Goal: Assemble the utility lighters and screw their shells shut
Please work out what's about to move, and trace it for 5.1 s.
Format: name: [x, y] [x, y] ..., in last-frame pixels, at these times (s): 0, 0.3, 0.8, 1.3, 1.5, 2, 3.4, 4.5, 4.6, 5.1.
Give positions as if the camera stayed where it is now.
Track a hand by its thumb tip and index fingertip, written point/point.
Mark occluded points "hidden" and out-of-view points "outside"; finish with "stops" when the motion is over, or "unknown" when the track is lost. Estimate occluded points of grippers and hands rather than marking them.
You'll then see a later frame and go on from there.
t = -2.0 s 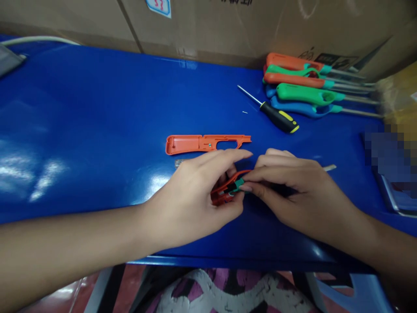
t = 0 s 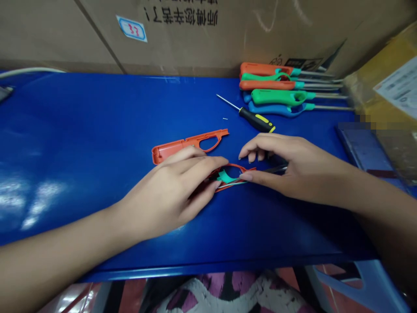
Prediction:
left hand: [216, 187]/[229, 166] [219, 190]/[232, 170] [215, 186]/[227, 164] [216, 185]/[228, 163] [218, 185]/[229, 163] [218, 188]/[234, 169] [211, 189]/[260, 179] [219, 190]/[241, 165] [219, 191]/[239, 167] [216, 193]/[225, 185]
right hand: [244, 178]/[243, 163] [265, 174]/[265, 171] [266, 172]/[268, 181] [276, 173]/[276, 186] [269, 176]/[272, 182] [265, 179]/[269, 185] [272, 178]/[277, 188] [251, 178]/[257, 178] [250, 178]/[254, 176] [245, 180]/[243, 174]

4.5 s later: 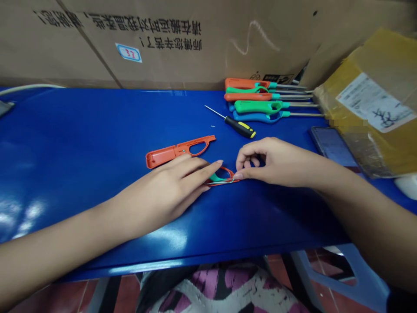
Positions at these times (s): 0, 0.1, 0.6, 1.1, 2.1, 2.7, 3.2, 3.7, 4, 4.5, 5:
orange lighter body with green trigger and metal nozzle: [219, 177] [218, 177] [214, 176] [214, 177] [212, 177] [213, 178] [214, 178] [216, 178] [219, 177] [208, 182] [207, 186]
left hand: [206, 188]/[224, 166] [206, 189]/[222, 167] [203, 191]/[211, 184] [204, 193]/[216, 185] [197, 192]/[210, 184] [196, 198]/[209, 186] [197, 199]/[213, 185] [199, 199]/[213, 187] [205, 195]/[215, 184] [171, 170]/[169, 165] [169, 173]/[174, 166]
right hand: [234, 177]/[240, 177] [233, 177]/[238, 175] [228, 179]/[227, 174] [229, 176]/[226, 173] [230, 176]/[225, 172] [228, 177]/[219, 171] [230, 179]/[221, 173] [232, 176]/[222, 171] [231, 168]/[224, 165] [221, 192]/[214, 191] [216, 190]/[214, 192]

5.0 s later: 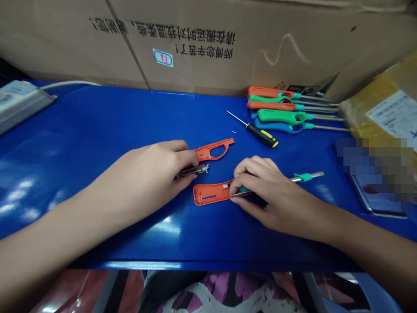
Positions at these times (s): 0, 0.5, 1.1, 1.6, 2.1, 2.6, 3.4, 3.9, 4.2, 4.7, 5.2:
orange lighter body with green trigger and metal nozzle: [228, 190] [229, 189] [233, 185] [236, 185] stops
clear lighter fuel tank: [192, 171] [202, 170] [215, 188] [219, 189] [223, 191] stops
left hand: [192, 173]/[195, 167] [204, 174]/[201, 170] [212, 193]/[214, 191] [217, 193]/[219, 192] [223, 196]/[222, 195] [224, 199]/[223, 197] [224, 198]/[223, 197] [224, 197]/[225, 194] stops
right hand: [237, 196]/[235, 197] [239, 194]/[236, 197] [244, 190]/[241, 192] [245, 188]/[241, 193] [243, 188]/[237, 194] [244, 188]/[239, 191] [244, 188]/[240, 191] [245, 188]/[241, 191] [248, 188]/[245, 190] [244, 188]/[240, 192] [242, 188]/[239, 192]

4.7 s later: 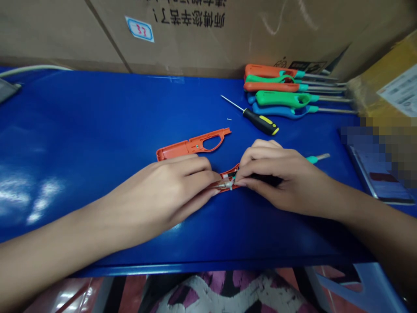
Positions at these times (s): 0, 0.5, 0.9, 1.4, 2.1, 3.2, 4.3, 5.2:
orange lighter body with green trigger and metal nozzle: [232, 177] [232, 177] [232, 176] [232, 175] [232, 175] [228, 176] [228, 168] [235, 165]
clear lighter fuel tank: [220, 184] [219, 185] [221, 184] [220, 184] [219, 183] [212, 178] [202, 171] [211, 168]
left hand: [218, 192]/[217, 190] [217, 193]/[220, 188] [216, 192]/[221, 187] [218, 191]/[219, 188] [216, 189]/[221, 182] [204, 191]/[210, 175] [203, 175]/[206, 166] [214, 186]/[233, 172]
right hand: [241, 182]/[237, 187] [239, 182]/[235, 187] [240, 181]/[237, 187] [240, 182]/[236, 186] [241, 183]/[237, 185] [232, 185]/[222, 172] [248, 173]/[229, 144] [259, 166]/[246, 159]

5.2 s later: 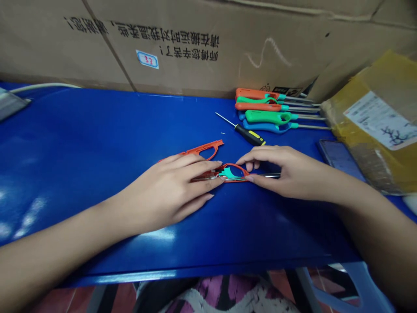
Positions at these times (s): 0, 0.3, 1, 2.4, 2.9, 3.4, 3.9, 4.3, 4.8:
orange lighter shell cover half: [195, 152] [195, 152] [189, 142] [217, 173] [217, 175] [217, 173] [216, 167] stops
left hand: [210, 193]/[227, 181] [188, 148]/[198, 135] [195, 149]/[183, 152] [213, 185]/[215, 170] [212, 186]/[216, 171] [209, 186]/[216, 168] [211, 180]/[211, 171] [211, 180]/[215, 174] [212, 157]/[216, 170]
right hand: [249, 175]/[238, 168] [257, 161]/[247, 159] [247, 153]/[240, 147] [250, 179]/[255, 177] [251, 182]/[256, 178] [253, 175]/[258, 178] [241, 172]/[242, 169] [242, 172]/[244, 171] [237, 188]/[228, 161]

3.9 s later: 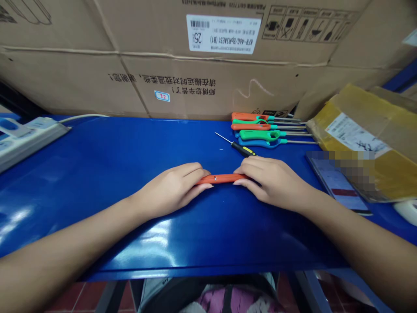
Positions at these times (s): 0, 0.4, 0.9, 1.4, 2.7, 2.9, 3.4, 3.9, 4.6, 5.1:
orange lighter body with green trigger and metal nozzle: [221, 179] [220, 180] [219, 180] [222, 188] [226, 175] [225, 174] [219, 172] [211, 179] [212, 181] [211, 184]
orange lighter shell cover half: [215, 177] [215, 178] [213, 177] [218, 188] [220, 175] [219, 174] [214, 172] [207, 181] [207, 183] [205, 185]
left hand: [210, 187]/[211, 180] [210, 187]/[214, 183] [211, 169]/[215, 179] [214, 199]/[221, 187] [208, 174]/[209, 174] [204, 175]/[207, 172] [200, 180]/[204, 171] [201, 184]/[213, 176] [204, 187]/[212, 182] [204, 187]/[218, 175]
right hand: [236, 181]/[238, 179] [236, 181]/[239, 180] [232, 194]/[224, 172] [234, 193]/[226, 182] [243, 183]/[249, 189] [244, 183]/[249, 187] [248, 175]/[248, 176] [240, 176]/[241, 174] [238, 181]/[227, 168] [236, 184]/[239, 182]

